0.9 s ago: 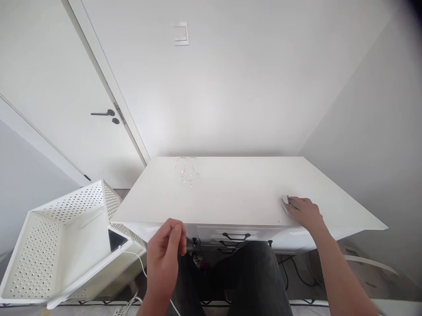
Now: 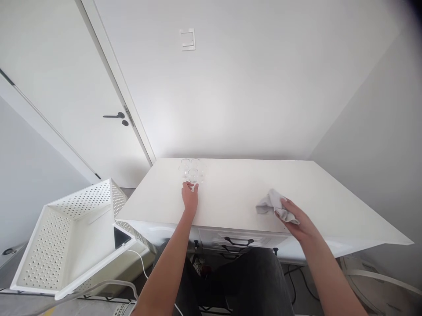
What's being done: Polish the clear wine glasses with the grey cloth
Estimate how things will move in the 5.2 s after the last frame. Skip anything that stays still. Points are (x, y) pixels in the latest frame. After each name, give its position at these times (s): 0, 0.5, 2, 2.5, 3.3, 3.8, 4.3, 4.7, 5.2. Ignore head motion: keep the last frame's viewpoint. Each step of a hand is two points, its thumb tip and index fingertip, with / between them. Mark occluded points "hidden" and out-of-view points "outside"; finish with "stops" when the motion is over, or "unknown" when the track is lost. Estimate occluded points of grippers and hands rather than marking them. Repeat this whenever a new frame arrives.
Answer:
grey cloth: (275, 205) (250, 190) (240, 166) (239, 166) (241, 165) (241, 165) (240, 165) (241, 165) (243, 163)
clear wine glass: (194, 178) (211, 181) (233, 171) (232, 170) (233, 171) (233, 171) stops
left hand: (197, 186)/(192, 185) (210, 186)/(209, 183) (226, 174)/(227, 174) stops
right hand: (281, 201)/(279, 199) (249, 193)/(248, 186) (241, 166)/(237, 162) (242, 165)/(238, 160) (239, 169)/(237, 160) (239, 167)/(237, 159) (239, 167)/(237, 160) (240, 167)/(238, 164) (242, 164)/(240, 162)

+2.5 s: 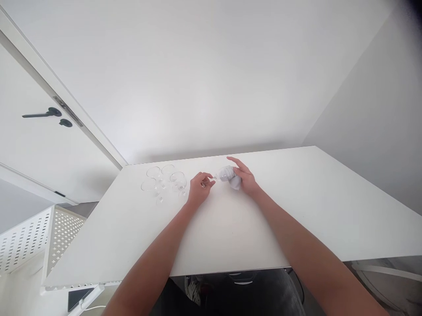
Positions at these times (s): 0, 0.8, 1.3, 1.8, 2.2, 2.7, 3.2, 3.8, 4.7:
right hand: (235, 168)/(228, 159) (231, 174)/(228, 160) (231, 172)/(228, 158) (231, 171)/(227, 160) (233, 172)/(230, 166) (236, 167)/(232, 163) (232, 173)/(225, 166) (231, 176)/(228, 168) (238, 164)/(228, 163)

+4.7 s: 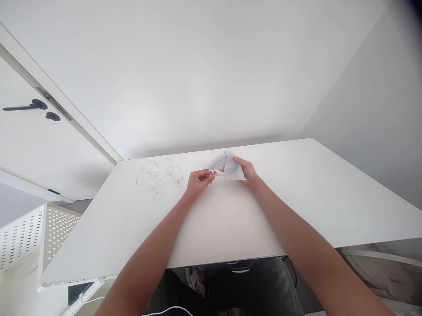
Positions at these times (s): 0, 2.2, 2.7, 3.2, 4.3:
grey cloth: (229, 166) (215, 170) (222, 168) (228, 174) (219, 178)
clear wine glass: (222, 166) (213, 162) (227, 155) (227, 157) (208, 167)
left hand: (215, 176)/(214, 178) (216, 175)/(218, 179) (217, 176)/(218, 178) (207, 170)/(211, 167) (211, 171)/(210, 161)
right hand: (235, 157)/(225, 156) (219, 164)/(212, 158) (222, 160)/(219, 163) (225, 169)/(218, 163) (213, 178)/(213, 173)

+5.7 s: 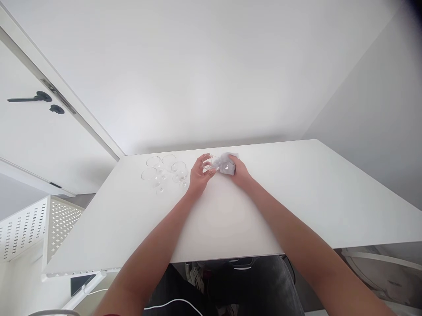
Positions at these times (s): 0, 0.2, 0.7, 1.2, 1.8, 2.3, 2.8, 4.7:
grey cloth: (226, 163) (230, 159) (229, 161) (229, 162) (234, 162) (228, 179) (223, 184) (186, 183)
clear wine glass: (212, 165) (212, 162) (214, 165) (213, 165) (213, 164) (211, 164) (216, 160) (266, 150)
right hand: (232, 155)/(228, 157) (233, 153)/(227, 153) (231, 155)/(231, 156) (234, 153)/(231, 154) (240, 154)/(240, 156) (227, 177)/(215, 174) (223, 180)/(212, 177) (184, 184)/(180, 174)

